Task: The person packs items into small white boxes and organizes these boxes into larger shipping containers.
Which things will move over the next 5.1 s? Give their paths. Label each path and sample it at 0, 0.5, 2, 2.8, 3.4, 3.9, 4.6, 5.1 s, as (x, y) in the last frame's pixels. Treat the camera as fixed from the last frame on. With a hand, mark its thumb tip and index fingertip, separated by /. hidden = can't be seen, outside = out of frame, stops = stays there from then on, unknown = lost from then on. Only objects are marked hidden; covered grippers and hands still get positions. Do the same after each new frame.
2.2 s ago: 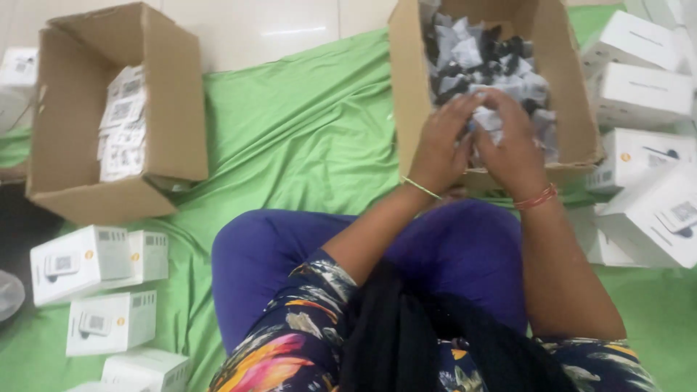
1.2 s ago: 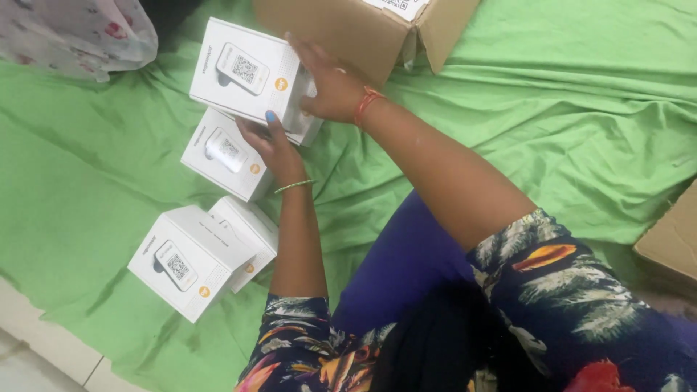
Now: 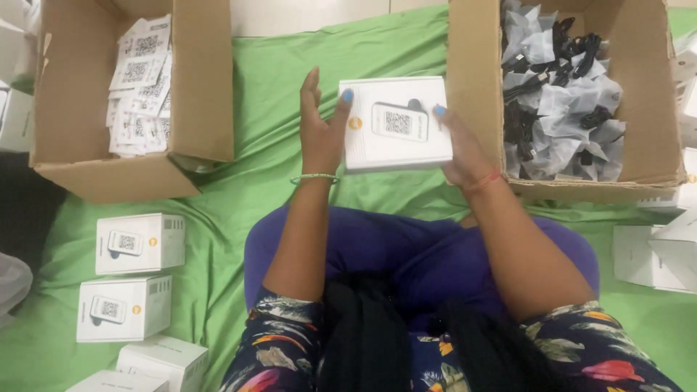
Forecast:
small white product box: (394, 123) (386, 109) (414, 119) (411, 103) (405, 104) (412, 107) (421, 122) (411, 120)
black cable in translucent wrapper: hidden hidden hidden hidden hidden hidden (487, 95) (576, 73)
left hand: (353, 101)/(320, 72) (394, 153)/(390, 116) (390, 120)/(385, 98) (397, 120)/(389, 95) (400, 122)/(385, 96) (397, 121)/(388, 90) (411, 129)/(419, 95) (479, 95)/(472, 48)
right hand: (438, 111)/(415, 105) (410, 128)/(407, 130) (411, 157)/(396, 148) (386, 138)/(382, 118) (380, 127)/(380, 115) (408, 137)/(410, 134) (497, 82)/(490, 81) (608, 88)/(582, 75)

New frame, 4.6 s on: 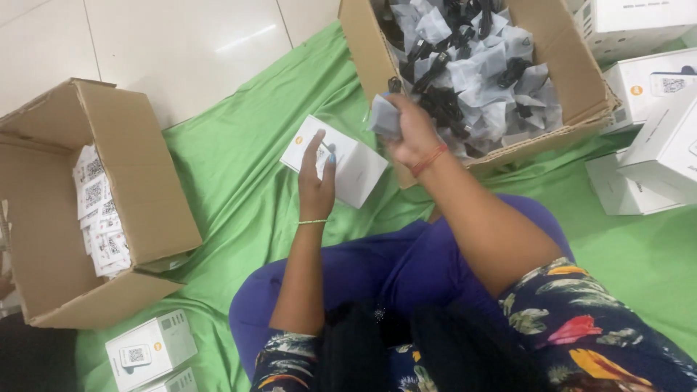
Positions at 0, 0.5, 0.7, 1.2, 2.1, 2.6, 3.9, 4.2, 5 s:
small white product box: (335, 162) (321, 168) (333, 164) (328, 166) (314, 159) (316, 162) (319, 159) stops
black cable in translucent wrapper: (386, 113) (452, 64) (470, 76) stops
left hand: (335, 168)/(326, 138) (371, 120)/(343, 86) (330, 181)/(298, 154) (335, 197)/(311, 172) (291, 184)/(288, 168) (292, 177)/(289, 168) (299, 178)/(293, 161) (301, 179)/(294, 161) (295, 171)/(291, 157)
right hand: (391, 97)/(386, 98) (485, 65)/(466, 58) (420, 71)/(430, 56) (364, 187)/(344, 151) (347, 169)/(340, 129) (349, 161)/(348, 149) (352, 143)/(342, 127) (354, 148)/(345, 127) (353, 154)/(343, 113)

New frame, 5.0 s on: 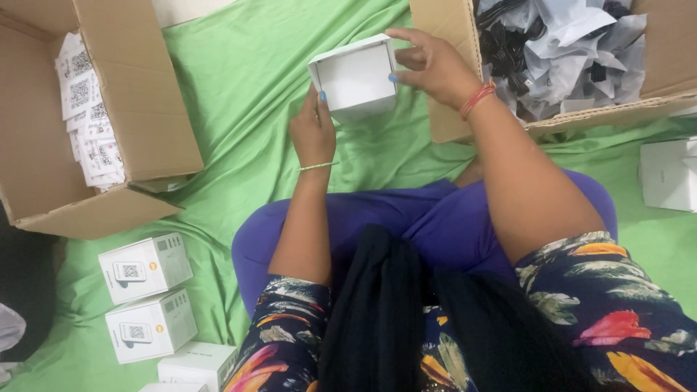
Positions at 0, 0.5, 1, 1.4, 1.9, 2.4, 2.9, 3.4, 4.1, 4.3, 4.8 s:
small white product box: (355, 78) (355, 76) (355, 76) (355, 74) (356, 75) (353, 76) (350, 77) (353, 78) (364, 78) (367, 78) (370, 83)
left hand: (321, 97)/(317, 79) (320, 95)/(318, 79) (319, 93)/(316, 79) (319, 94)/(318, 80) (319, 92)/(317, 79) (314, 90)/(318, 82) (313, 92)/(316, 83) (313, 87)/(316, 83) (330, 95)/(328, 82) (336, 103)/(309, 59) (350, 102)/(337, 91)
right hand: (393, 85)/(390, 31) (393, 71)/(396, 38) (390, 67)/(400, 37) (395, 70)/(396, 44) (395, 98)/(396, 32) (390, 78)/(395, 59) (394, 98)/(390, 47) (395, 79)/(390, 52) (405, 79)/(412, 70) (390, 87)/(407, 44) (402, 80)/(403, 57)

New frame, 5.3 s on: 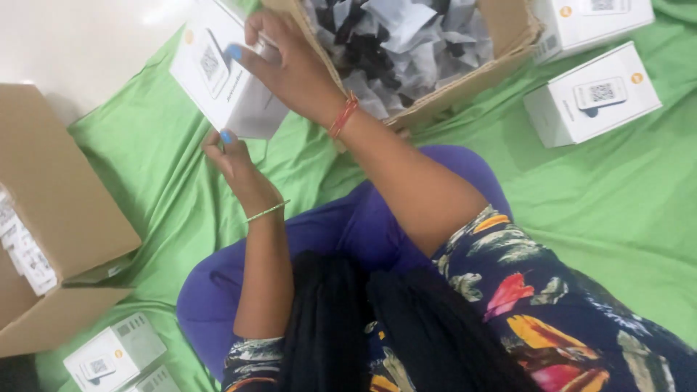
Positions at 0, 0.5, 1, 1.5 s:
small white product box: (229, 71) outside (675, 9) (530, 124)
left hand: (224, 133)/(224, 124) (648, 18)/outside (609, 40)/(598, 18) (334, 131)/(310, 96)
right hand: (240, 52)/(252, 28) outside (670, 52)/outside (327, 114)/(306, 84)

